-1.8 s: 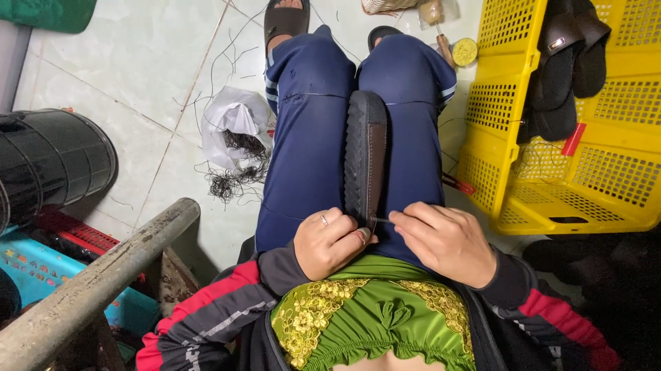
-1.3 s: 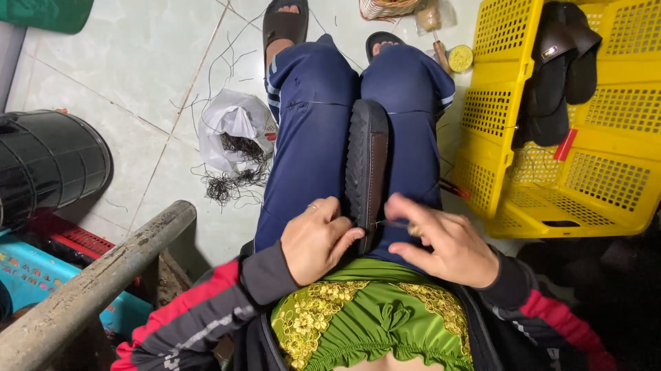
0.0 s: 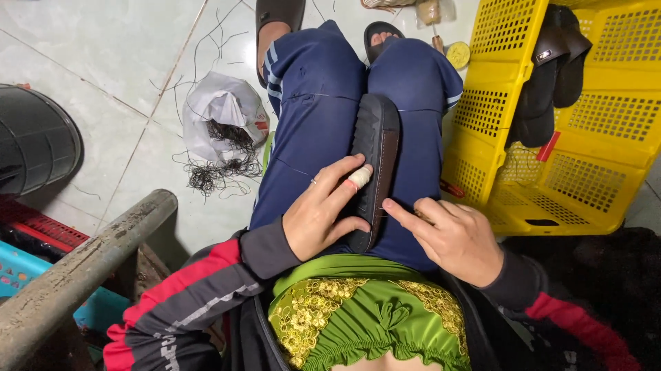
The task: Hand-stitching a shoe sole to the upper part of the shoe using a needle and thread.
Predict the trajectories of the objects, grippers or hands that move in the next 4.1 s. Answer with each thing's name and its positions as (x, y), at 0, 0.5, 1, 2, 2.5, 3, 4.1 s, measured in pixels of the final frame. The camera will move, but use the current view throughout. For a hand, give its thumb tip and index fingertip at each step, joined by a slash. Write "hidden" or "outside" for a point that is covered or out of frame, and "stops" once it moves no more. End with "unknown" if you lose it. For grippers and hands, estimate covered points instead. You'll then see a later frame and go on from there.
wooden-handled stitching awl: (415, 217) (411, 220) (410, 218) (500, 212) (431, 240) (417, 218) (411, 215)
dark stitching thread: (380, 210) (372, 207) (365, 205) (406, 214) (437, 225) (415, 215) (417, 211)
left hand: (374, 226)/(369, 167) (374, 222)/(354, 202) (362, 225)/(358, 196) (378, 234)/(363, 199) (388, 181)/(395, 198) (319, 144)/(322, 133) (376, 227)/(365, 170)
right hand: (415, 219)/(388, 203) (391, 221)/(392, 208) (394, 221)/(387, 202) (489, 220)/(475, 183) (409, 240)/(400, 233) (411, 216)/(401, 215) (406, 214)/(386, 197)

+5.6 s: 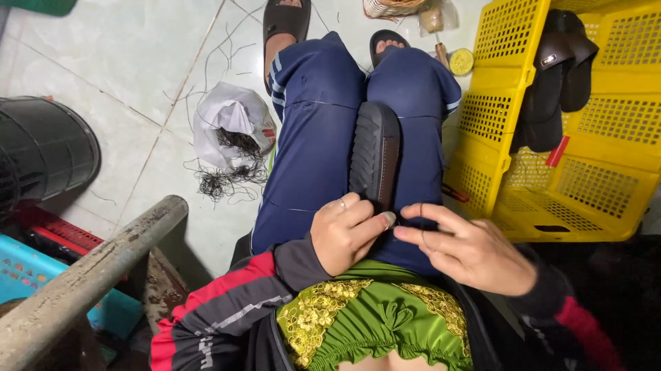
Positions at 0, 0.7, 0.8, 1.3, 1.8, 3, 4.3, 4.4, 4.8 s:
black-soled brown sandal: (375, 173) (377, 173) (379, 174) (382, 184) (382, 184) (373, 182) (373, 182) (375, 183) (387, 189)
wooden-handled stitching awl: (423, 230) (493, 195) (483, 204) (437, 242) (421, 228) (409, 217) (492, 241) (540, 229) (426, 233)
dark stitching thread: (415, 218) (421, 206) (429, 209) (394, 222) (388, 216) hidden (387, 217) (426, 209) (392, 218)
left hand: (384, 225)/(393, 214) (388, 231)/(384, 224) (387, 230)/(384, 223) (370, 215)/(376, 225) (339, 115)/(348, 146) (376, 232)/(362, 186) (379, 234)/(377, 230) (382, 233)/(378, 222) (378, 225)/(367, 232)
right hand: (433, 242)/(405, 223) (549, 206)/(528, 176) (546, 220)/(550, 198) (412, 239)/(406, 220) (408, 226)/(396, 204) (395, 215)/(387, 199) (481, 241)/(474, 226) (574, 224)/(573, 195) (417, 236)/(413, 206)

